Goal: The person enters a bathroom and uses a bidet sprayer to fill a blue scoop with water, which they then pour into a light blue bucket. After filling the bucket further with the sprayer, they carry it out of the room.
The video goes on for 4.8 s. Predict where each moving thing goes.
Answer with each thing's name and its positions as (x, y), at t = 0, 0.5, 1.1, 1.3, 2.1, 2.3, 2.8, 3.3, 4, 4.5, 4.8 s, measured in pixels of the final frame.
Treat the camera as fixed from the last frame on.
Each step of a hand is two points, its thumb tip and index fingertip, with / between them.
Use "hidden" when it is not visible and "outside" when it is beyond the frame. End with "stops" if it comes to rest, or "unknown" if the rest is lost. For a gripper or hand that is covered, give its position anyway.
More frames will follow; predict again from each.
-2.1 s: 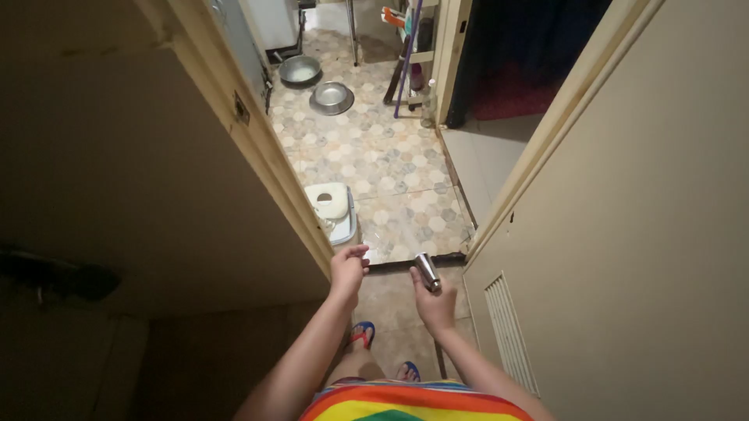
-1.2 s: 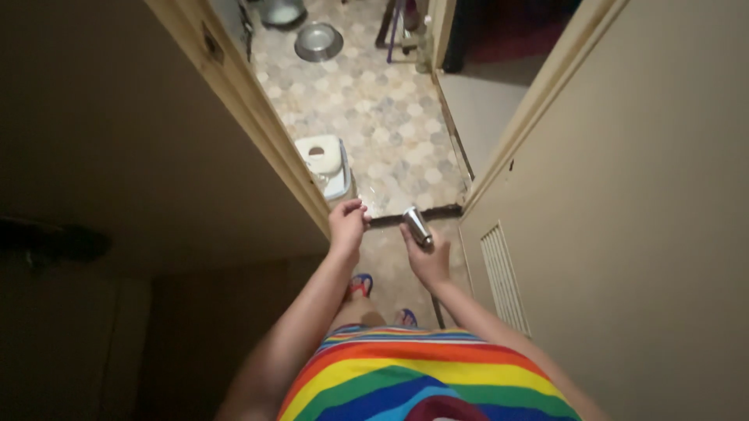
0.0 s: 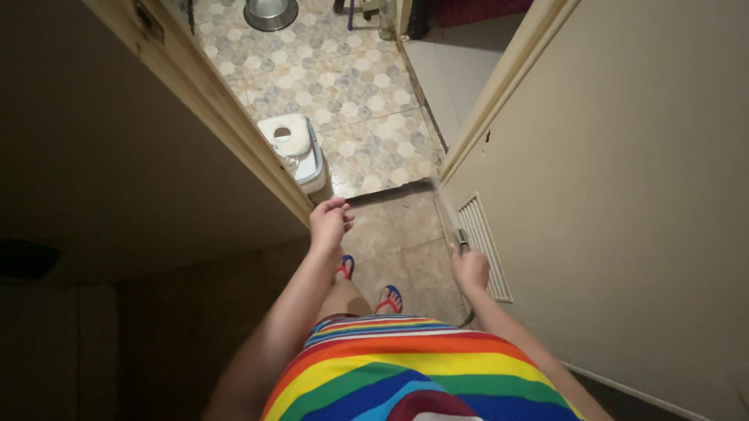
chrome bidet sprayer: (462, 241) (456, 238) (448, 236) (449, 232) (434, 231) (432, 234) (420, 241) (425, 221) (412, 227) (402, 225) (403, 223)
left hand: (341, 210)/(344, 200) (341, 214)/(344, 203) (344, 217)/(347, 204) (343, 217)/(346, 202) (344, 211)/(344, 205) (345, 210)/(345, 203) (344, 212)/(341, 204) (356, 207)/(359, 198) (360, 174)/(361, 177) (334, 205)/(335, 203) (339, 203)/(337, 191)
right hand: (450, 246)/(462, 258) (445, 243)/(459, 253) (436, 238)/(448, 254) (437, 231)/(448, 250) (422, 232)/(433, 249) (419, 232)/(430, 249) (408, 243)/(420, 250) (408, 221)/(422, 238) (396, 229)/(411, 239) (386, 229)/(397, 235) (388, 229)/(396, 230)

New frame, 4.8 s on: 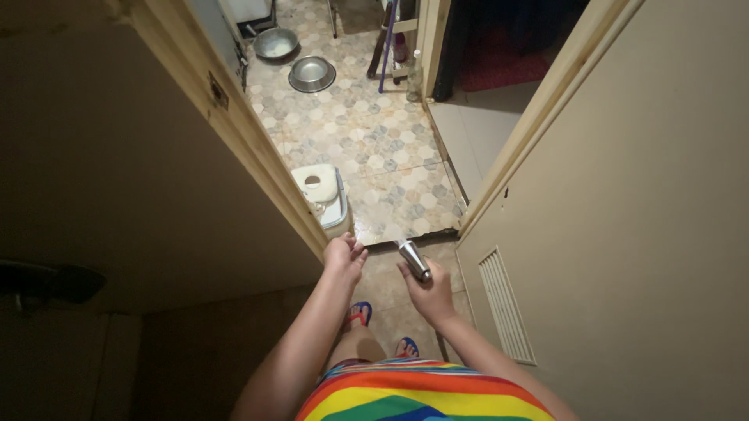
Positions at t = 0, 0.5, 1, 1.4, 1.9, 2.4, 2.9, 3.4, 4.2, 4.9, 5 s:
chrome bidet sprayer: (414, 261) (432, 256) (433, 259) (425, 263) (418, 265) (427, 261) (428, 260) (429, 256) (431, 255) (413, 261) (410, 262)
right hand: (400, 265)/(408, 267) (417, 256)/(430, 277) (416, 258)/(428, 274) (409, 265)/(420, 276) (403, 268)/(412, 275) (409, 262)/(420, 274) (411, 260)/(423, 273) (413, 256)/(425, 273) (415, 255)/(429, 275) (398, 264)/(405, 264) (395, 267)/(402, 268)

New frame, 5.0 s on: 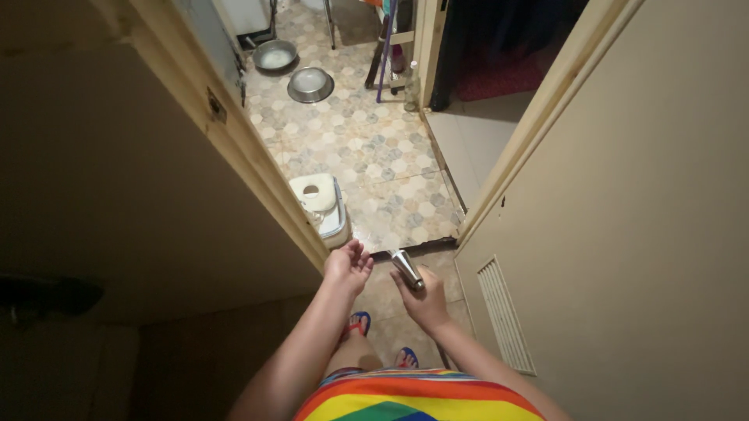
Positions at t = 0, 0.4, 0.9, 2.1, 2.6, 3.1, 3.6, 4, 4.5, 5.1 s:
chrome bidet sprayer: (407, 269) (407, 261) (397, 264) (423, 261) (420, 255) (442, 231) (430, 224) (422, 224) (424, 263) (427, 272)
left hand: (353, 250)/(356, 241) (352, 226)/(362, 221) (349, 211)/(347, 211) (353, 243)/(357, 239) (351, 247)/(354, 246) (350, 252)/(354, 245) (352, 256)/(354, 241) stops
right hand: (392, 274)/(400, 274) (393, 267)/(401, 268) (383, 269)/(392, 269) (410, 263)/(422, 281) (406, 262)/(412, 256) (425, 235)/(433, 252) (416, 231)/(422, 239) (407, 231)/(412, 237) (414, 270)/(428, 274) (416, 278)/(427, 285)

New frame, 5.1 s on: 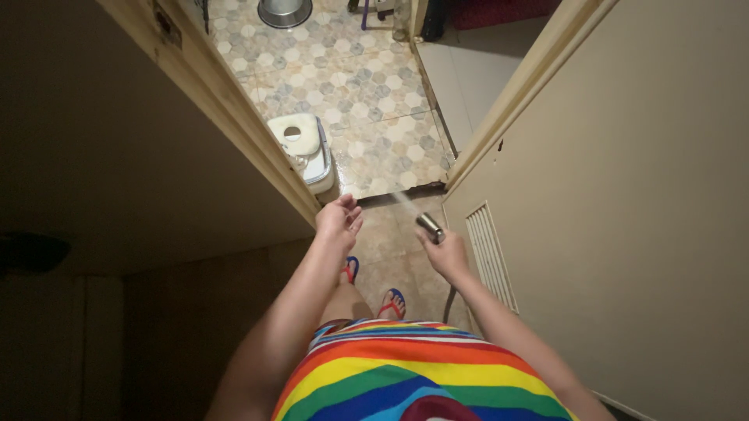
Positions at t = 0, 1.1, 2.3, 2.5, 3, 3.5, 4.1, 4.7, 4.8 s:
chrome bidet sprayer: (429, 227) (468, 210) (467, 218) (468, 218) (457, 236) (457, 233) (465, 228) (449, 230) (448, 231)
left hand: (349, 213)/(351, 195) (342, 207)/(347, 201) (370, 203)/(379, 186) (370, 198)/(379, 184) (375, 205)/(383, 191) (373, 205)/(380, 190) stops
right hand: (419, 233)/(428, 240) (452, 209)/(458, 224) (452, 217)/(457, 225) (452, 216)/(462, 230) (444, 234)/(457, 253) (444, 232)/(457, 251) (452, 226)/(462, 248) (435, 228)/(451, 248) (434, 229)/(449, 248)

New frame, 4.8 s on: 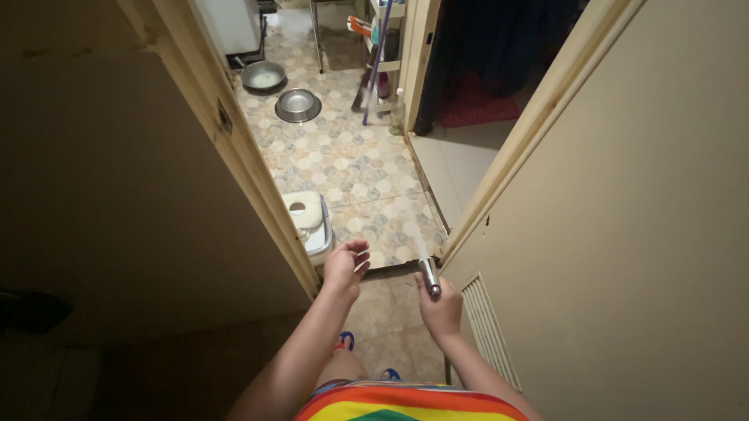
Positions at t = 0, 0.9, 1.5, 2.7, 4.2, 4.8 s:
chrome bidet sprayer: (429, 277) (424, 276) (413, 259) (416, 268) outside outside
left hand: (356, 255)/(362, 243) (351, 257)/(357, 244) (348, 254)/(354, 243) (370, 261)/(372, 249) outside outside
right hand: (416, 275)/(432, 293) (411, 275)/(423, 291) (396, 261)/(407, 279) (399, 277)/(403, 278) outside outside

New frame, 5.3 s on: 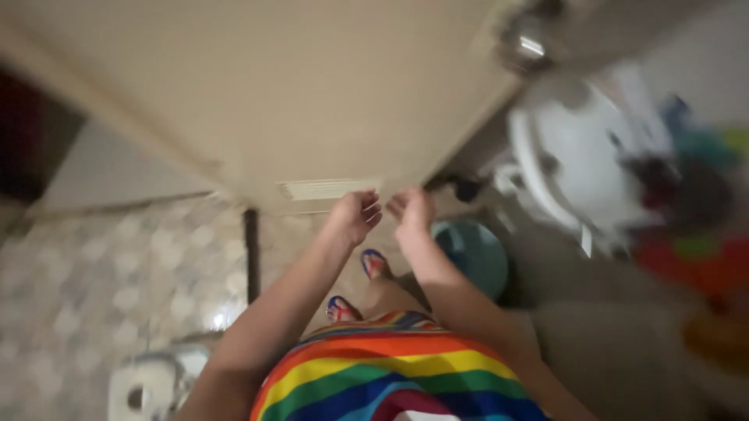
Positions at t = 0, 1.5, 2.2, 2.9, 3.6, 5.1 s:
chrome bidet sprayer: (586, 240) (586, 240) (586, 240) (511, 311) (499, 276) (433, 282)
blue plastic scoop: (472, 283) (472, 283) (472, 283) (472, 283) (465, 274) (387, 258)
left hand: (369, 193)/(373, 191) (136, 404)/(142, 396) (361, 255)/(367, 256) (404, 273)/(408, 271) (439, 285)/(438, 285) (351, 274)/(354, 283)
right hand: (412, 188)/(409, 189) (191, 369)/(193, 374) (520, 251)/(529, 260) (468, 313)/(476, 304) (480, 309)/(457, 312) (451, 277)/(430, 284)

